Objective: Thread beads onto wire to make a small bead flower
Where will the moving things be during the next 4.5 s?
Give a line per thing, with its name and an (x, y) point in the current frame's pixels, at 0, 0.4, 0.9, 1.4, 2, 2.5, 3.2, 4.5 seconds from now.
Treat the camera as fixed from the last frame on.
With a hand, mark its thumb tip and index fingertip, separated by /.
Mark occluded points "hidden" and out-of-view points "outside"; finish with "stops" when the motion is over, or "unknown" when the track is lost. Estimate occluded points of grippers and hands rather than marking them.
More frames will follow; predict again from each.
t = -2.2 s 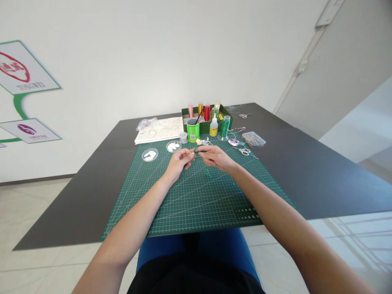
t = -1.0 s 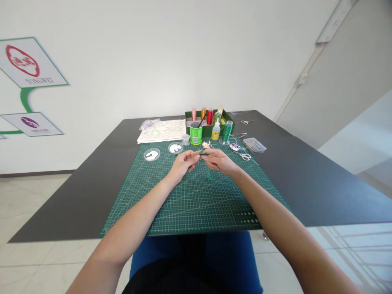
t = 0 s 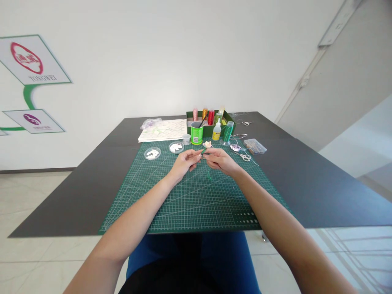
small pale flower on green thread-wrapped wire stem: (204, 149) (202, 149) (199, 148) (198, 148) (196, 149) (193, 147) (198, 153) (198, 153)
left hand: (204, 155)/(199, 158) (202, 155)/(197, 159) (199, 152)/(196, 157) (198, 152)/(194, 155) (195, 149)/(197, 156) (194, 151)/(192, 156) (198, 158)/(193, 160) (198, 158)/(194, 161)

